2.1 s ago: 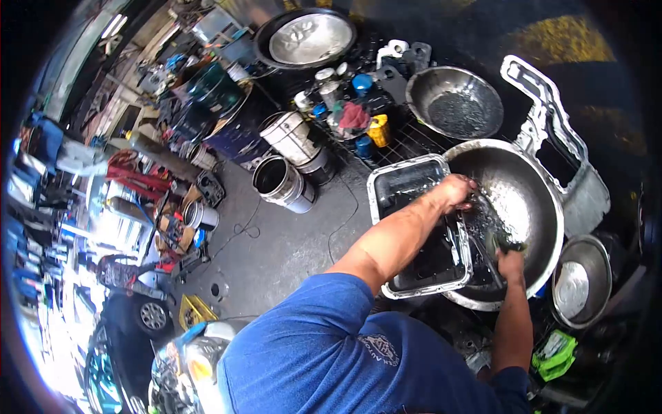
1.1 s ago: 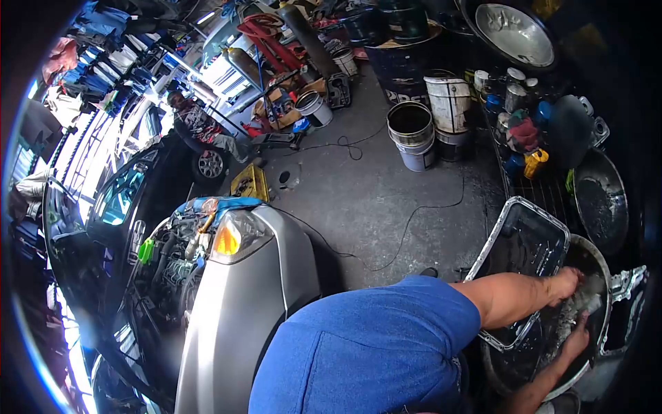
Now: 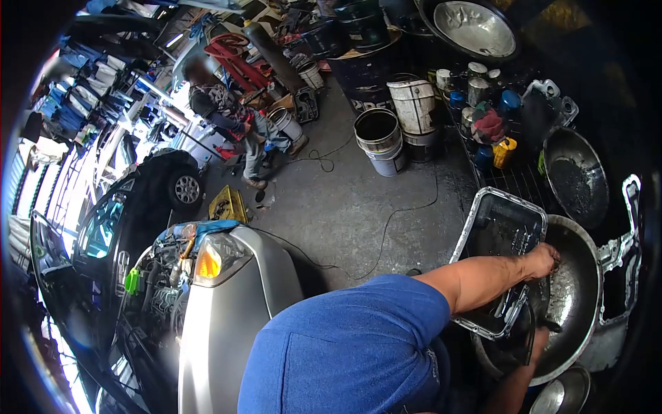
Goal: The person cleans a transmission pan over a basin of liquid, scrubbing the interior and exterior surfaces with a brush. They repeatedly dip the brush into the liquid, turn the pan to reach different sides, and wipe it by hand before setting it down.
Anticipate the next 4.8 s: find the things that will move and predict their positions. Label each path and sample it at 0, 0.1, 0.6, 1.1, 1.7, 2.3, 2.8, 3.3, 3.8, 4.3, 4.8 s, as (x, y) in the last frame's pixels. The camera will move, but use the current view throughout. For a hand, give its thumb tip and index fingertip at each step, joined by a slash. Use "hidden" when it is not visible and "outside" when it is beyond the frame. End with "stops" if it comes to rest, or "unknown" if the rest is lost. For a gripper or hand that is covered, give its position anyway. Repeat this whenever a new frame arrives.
green-handled paintbrush: (548, 325) (557, 308) (572, 290) (562, 313) (545, 316) (567, 311) (557, 321) (556, 318) (534, 362) (511, 371) (507, 367)
left hand: (556, 265)/(555, 263) (557, 270)/(557, 267) (564, 269)/(567, 265) (560, 274)/(561, 273) (560, 259)/(566, 256) (562, 271)/(567, 279) (558, 245)/(562, 259) (554, 259)/(556, 261) (509, 155)/(506, 151) (511, 144)/(508, 141) (509, 146)/(506, 140)
right hand: (536, 317)/(539, 322) (552, 310)/(552, 320) (567, 297)/(559, 310) (558, 315)/(550, 326) (539, 320)/(534, 334) (562, 301)/(549, 315) (556, 318)/(546, 331) (552, 317)/(544, 335) (533, 347)/(528, 353) (515, 353)/(504, 358) (512, 346)/(509, 349)

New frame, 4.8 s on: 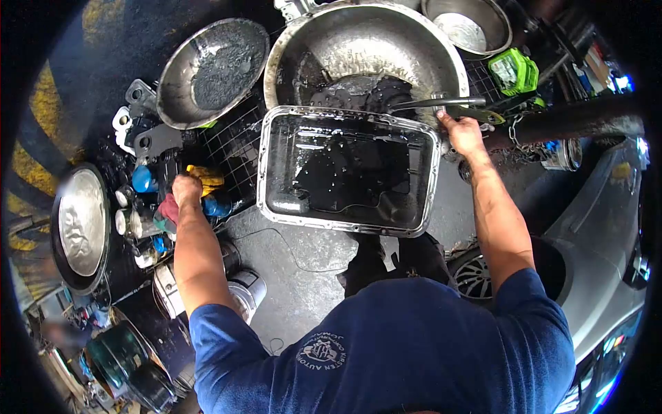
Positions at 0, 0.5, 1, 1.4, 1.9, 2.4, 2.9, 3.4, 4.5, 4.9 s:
black rectangular transmission pan: (349, 171) (348, 171) (352, 170) (348, 170) (330, 148) (298, 141) (300, 114) (302, 107) (298, 101) (302, 113)
green-handled paintbrush: (463, 112) (458, 127) (460, 129) (455, 125) (435, 91) (415, 78) (400, 82) (404, 97) (414, 101) (414, 101)
left hand: (194, 176)/(188, 180) (335, 197)/(325, 158) (390, 190)/(397, 176) (291, 167)/(278, 141) (256, 194)/(254, 173) (255, 176)/(243, 144) (281, 112)/(266, 95) (277, 103)/(269, 84) (262, 104)/(250, 83) (256, 110)/(246, 90)
right hand: (440, 114)/(440, 115) (432, 120)/(433, 123) (436, 119)/(436, 117) (429, 119)/(429, 121) (412, 89)/(414, 103) (407, 86)/(413, 93) (388, 93)/(392, 99) (387, 127)/(391, 127) (324, 53)/(318, 54) (287, 64)/(287, 63)

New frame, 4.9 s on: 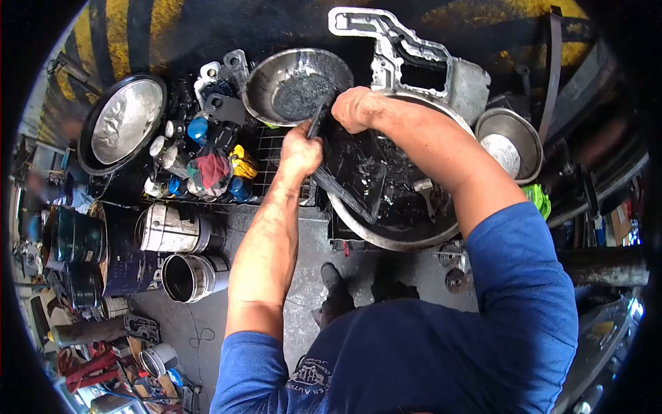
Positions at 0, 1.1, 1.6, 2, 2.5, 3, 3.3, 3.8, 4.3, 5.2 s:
black rectangular transmission pan: (343, 160) (358, 161) (352, 161) (354, 161) (367, 160) (374, 166) (371, 164) (368, 168) (370, 168) (369, 161)
green-handled paintbrush: (425, 194) hidden hidden hidden (430, 179) (429, 178) (373, 155) (378, 174) (405, 203) (385, 150)
left hand: (316, 140)/(318, 122) (317, 169)/(316, 146) (311, 165)/(315, 147) (317, 158)/(319, 141) (319, 155)/(323, 140) (325, 162)/(328, 145) (315, 154)/(320, 145) (313, 156)/(317, 148) (312, 154)/(315, 148) (318, 147)/(322, 143)
right hand: (353, 121)/(353, 120) (405, 180)/(399, 178) (336, 183)/(335, 178) (390, 187)/(387, 187) (432, 203)/(432, 197) (421, 179)/(424, 177) (352, 157)/(349, 150) (356, 175)/(353, 166) (400, 203)/(399, 199) (380, 154)/(377, 146)

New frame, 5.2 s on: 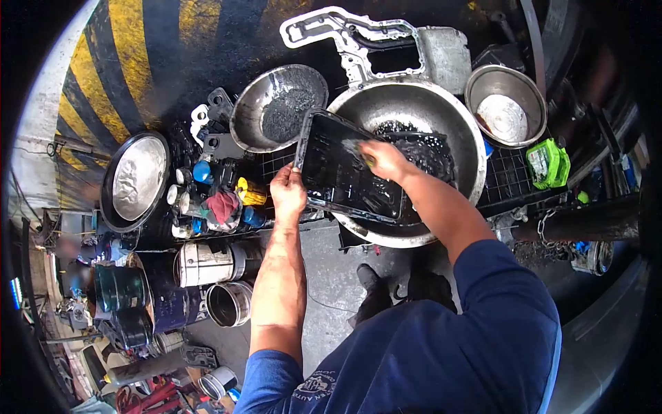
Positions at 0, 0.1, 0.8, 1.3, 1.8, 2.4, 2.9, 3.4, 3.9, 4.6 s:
green-handled paintbrush: (362, 152) (363, 152) (378, 166) (333, 139) (379, 186) (375, 155) (338, 106) (325, 191) (412, 200) (346, 161)
left hand: (295, 170)/(299, 164) (295, 171)/(299, 164) (295, 174)/(299, 172) (298, 171)/(302, 167) (298, 174)/(300, 170) (296, 173)/(298, 169) (296, 172)/(299, 167) (261, 176)/(293, 164) (298, 174)/(300, 171) (293, 185)/(302, 173)
right hand: (362, 156)/(357, 149) (363, 154)/(357, 148) (375, 167)/(374, 164) (325, 142)/(327, 137) (379, 186)/(380, 182) (380, 159)/(375, 154) (331, 106)/(335, 101) (321, 197)/(322, 190) (409, 204)/(412, 201) (345, 167)/(343, 161)

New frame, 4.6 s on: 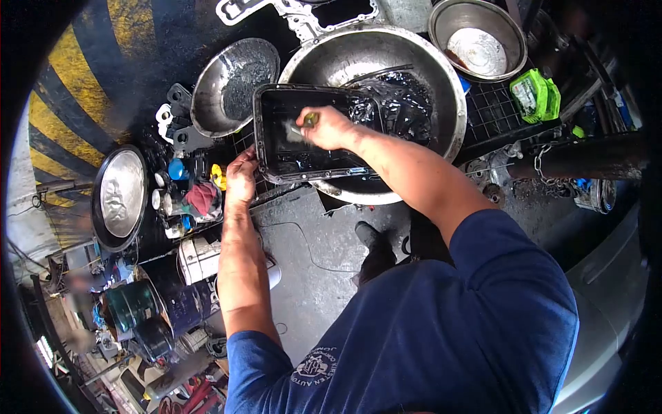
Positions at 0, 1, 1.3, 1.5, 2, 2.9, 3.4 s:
black rectangular transmission pan: (318, 134) (357, 137) (326, 107) (320, 85) (322, 77) (313, 73) (309, 77)
green-handled paintbrush: (303, 124) (445, 123) (426, 118) (411, 115) (369, 7) (402, 64) (393, 109)
left hand: (253, 162)/(260, 147) (287, 102)/(282, 95) (251, 71)/(251, 84) (243, 47)/(246, 62) (246, 33)/(247, 47) (231, 40)/(234, 55) (220, 51)/(228, 64)
right hand: (303, 131)/(301, 125) (432, 120)/(435, 118) (423, 120)/(426, 116) (409, 119)/(410, 113) (371, 19)/(364, 11) (393, 61)/(401, 55) (390, 112)/(394, 106)

